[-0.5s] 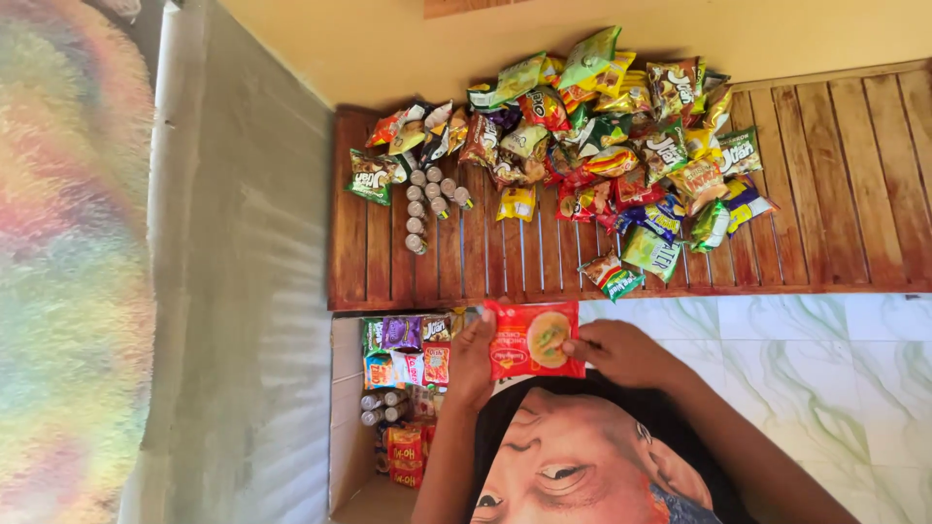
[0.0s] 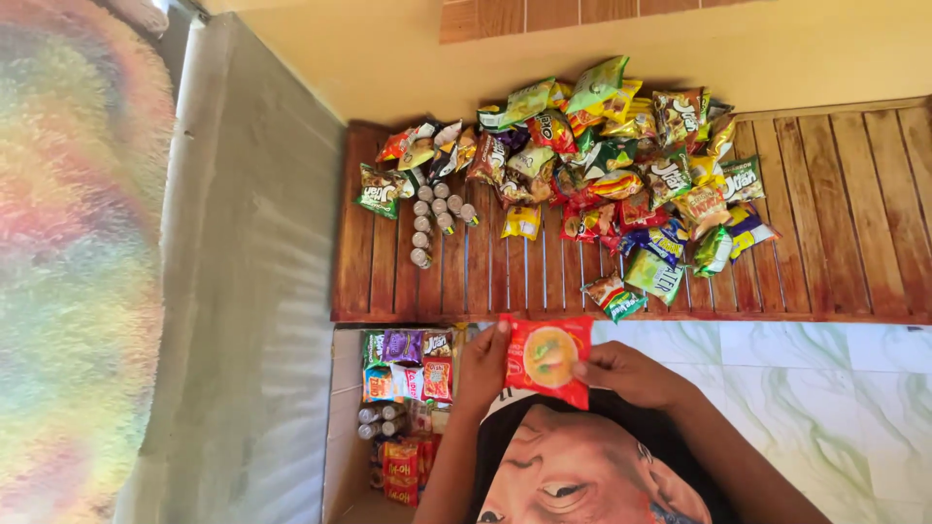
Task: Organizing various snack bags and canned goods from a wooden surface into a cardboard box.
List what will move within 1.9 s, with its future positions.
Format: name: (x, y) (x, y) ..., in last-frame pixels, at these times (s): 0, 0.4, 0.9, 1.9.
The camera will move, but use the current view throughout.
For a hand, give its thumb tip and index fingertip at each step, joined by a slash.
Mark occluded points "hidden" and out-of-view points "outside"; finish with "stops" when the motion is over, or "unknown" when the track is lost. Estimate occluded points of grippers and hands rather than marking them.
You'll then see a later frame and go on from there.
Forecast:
red instant noodle packet: (548, 360) (533, 321) (550, 357) (557, 359)
left hand: (501, 321)/(520, 319) (489, 319)/(534, 319) (536, 354)/(538, 323) (561, 349)/(557, 325)
right hand: (574, 359)/(565, 377) (562, 370)/(560, 357) (578, 310)/(577, 291) (536, 321)/(544, 311)

